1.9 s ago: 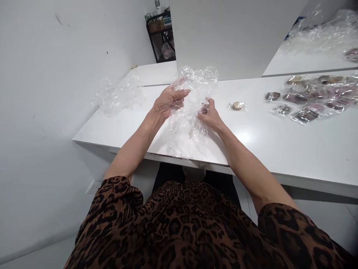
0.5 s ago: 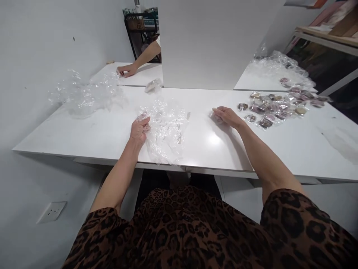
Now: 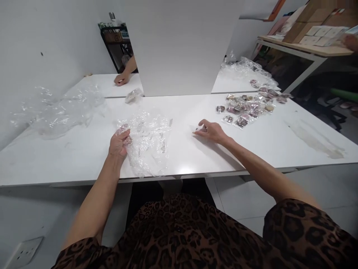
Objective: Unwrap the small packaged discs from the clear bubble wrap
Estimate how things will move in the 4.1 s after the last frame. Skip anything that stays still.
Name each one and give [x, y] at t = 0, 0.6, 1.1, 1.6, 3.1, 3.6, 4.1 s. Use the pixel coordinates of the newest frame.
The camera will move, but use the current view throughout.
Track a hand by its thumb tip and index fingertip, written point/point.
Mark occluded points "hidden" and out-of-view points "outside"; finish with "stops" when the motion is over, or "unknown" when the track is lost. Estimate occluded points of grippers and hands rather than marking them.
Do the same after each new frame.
clear bubble wrap sheet: [148, 140] [149, 141] [142, 150] hidden hidden hidden hidden
clear bubble wrap sheet: [134, 96] [134, 96] [134, 96] [134, 96] [177, 124] [173, 131] [166, 130]
packaged gold disc: hidden hidden hidden hidden [172, 129] [173, 134] [164, 131]
packaged purple disc: hidden hidden hidden hidden [179, 118] [174, 124] [165, 119]
left hand: [131, 132]/[126, 128] [132, 129]/[132, 126] [144, 152]/[142, 142] unknown
right hand: [196, 130]/[199, 124] [204, 121]/[205, 107] [142, 146]/[145, 139] [148, 136]/[150, 125] [177, 104]/[180, 110] [174, 112]/[176, 112] [167, 113]/[173, 119]

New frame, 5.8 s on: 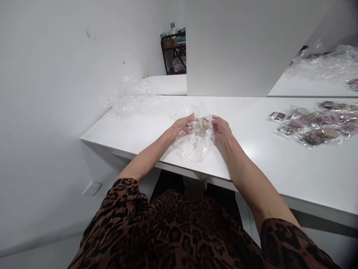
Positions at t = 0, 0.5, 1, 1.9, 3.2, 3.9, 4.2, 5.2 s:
clear bubble wrap sheet: [197, 136] [194, 133] [198, 139] [194, 143] [180, 101] [146, 89] [132, 84] hidden
packaged gold disc: [205, 124] [201, 128] [197, 133] [223, 142] [223, 142] [223, 142] [223, 142] [237, 127]
packaged purple disc: [197, 122] [202, 116] [208, 122] [221, 121] [221, 124] [221, 124] [221, 124] [226, 127]
left hand: [196, 111]/[199, 117] [194, 102]/[198, 104] [185, 115]/[183, 114] [183, 117]/[180, 116] [165, 49]/[171, 58] unknown

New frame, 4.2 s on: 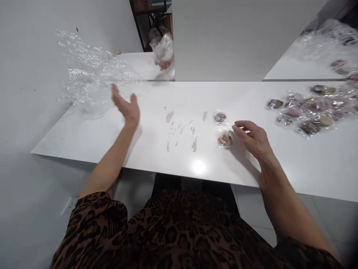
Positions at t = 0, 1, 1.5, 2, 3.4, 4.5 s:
clear bubble wrap sheet: hidden [169, 85] [169, 85] [169, 85] [225, 129] [227, 124]
packaged gold disc: [225, 140] [246, 125] [253, 125] [289, 118] hidden hidden
packaged purple disc: [220, 117] [228, 122] [250, 119] [293, 111] hidden hidden
left hand: [135, 86]/[126, 82] [230, 116]/[223, 117] [237, 119]/[234, 117] [227, 120]/[228, 117] [201, 130]/[205, 117] [205, 123]/[205, 116]
right hand: [232, 127]/[233, 125] [246, 123]/[252, 119] [256, 114]/[257, 118] [279, 107]/[286, 103] [226, 112]/[224, 117] [278, 93]/[276, 91]

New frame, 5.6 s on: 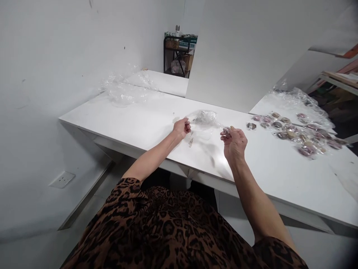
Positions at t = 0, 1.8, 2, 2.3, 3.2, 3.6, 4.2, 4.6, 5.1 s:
clear bubble wrap sheet: [205, 122] [220, 129] [216, 134] [213, 135] [205, 136] [198, 132] [196, 138] [197, 139] [189, 135]
packaged gold disc: hidden [216, 130] [217, 134] [220, 139] [206, 136] [201, 130] [207, 136] [204, 135] [195, 134]
packaged purple disc: hidden hidden hidden hidden hidden hidden hidden [188, 139] [178, 130]
left hand: [189, 119]/[187, 121] [207, 135]/[203, 131] [201, 129]/[194, 124] [198, 125]/[195, 127] [187, 128]/[192, 127] [181, 121]/[182, 121] [195, 138]/[193, 138] [189, 129]/[187, 132] [179, 121]/[178, 125]
right hand: [231, 124]/[233, 132] [262, 99]/[257, 102] [238, 123]/[242, 117] [217, 154]/[216, 147] [214, 144]/[208, 136] [212, 143]/[208, 143] [203, 156]/[200, 146] [207, 150]/[204, 145] [220, 150]/[220, 154]

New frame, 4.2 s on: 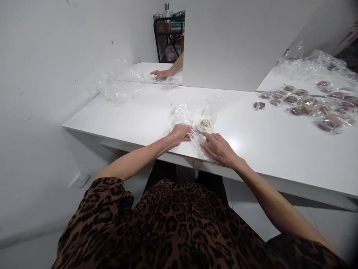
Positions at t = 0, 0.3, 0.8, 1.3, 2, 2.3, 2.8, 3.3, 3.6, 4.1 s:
clear bubble wrap sheet: [195, 127] [196, 129] [188, 125] [184, 132] [185, 93] [183, 72] [204, 98] [244, 93] [196, 84] [135, 71]
packaged gold disc: [205, 123] [202, 123] [193, 123] [200, 127] [212, 134] stops
packaged purple disc: hidden [189, 129] [177, 121] [185, 119] [199, 115] stops
left hand: [193, 127]/[191, 128] [186, 119]/[185, 123] [175, 112]/[174, 116] unknown
right hand: [203, 145]/[200, 135] [207, 138]/[204, 134] [220, 136]/[221, 141] [190, 117]/[191, 117] [231, 112]/[227, 118] [233, 112]/[229, 117] [218, 115]/[218, 97] [266, 86]/[273, 90] [208, 89]/[208, 85] [235, 114]/[238, 112]

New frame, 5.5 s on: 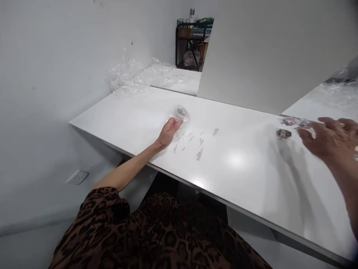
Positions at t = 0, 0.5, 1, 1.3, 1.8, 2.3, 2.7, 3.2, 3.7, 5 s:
clear bubble wrap sheet: [180, 117] [190, 143] [216, 146] [218, 150] [224, 148] [220, 138] [214, 135] [220, 142] [213, 140] [255, 56]
packaged brown disc: [181, 112] [192, 134] [214, 142] [228, 146] [230, 141] [226, 124] [218, 119] [227, 127] hidden [212, 143]
left hand: [180, 121]/[179, 125] [209, 178]/[206, 174] [194, 142]/[201, 137] [206, 137]/[203, 142] [230, 138]/[220, 140] [218, 122]/[212, 126] [213, 117]/[209, 120] [225, 127]/[222, 127] [208, 112]/[208, 117] outside
right hand: [294, 130]/[301, 133] [200, 145]/[206, 149] [242, 129]/[240, 134] [252, 133]/[252, 138] [247, 134]/[251, 138] [234, 133]/[232, 135] [236, 123]/[235, 122] [225, 133]/[228, 136] [227, 131]/[228, 133] [260, 121]/[254, 126]

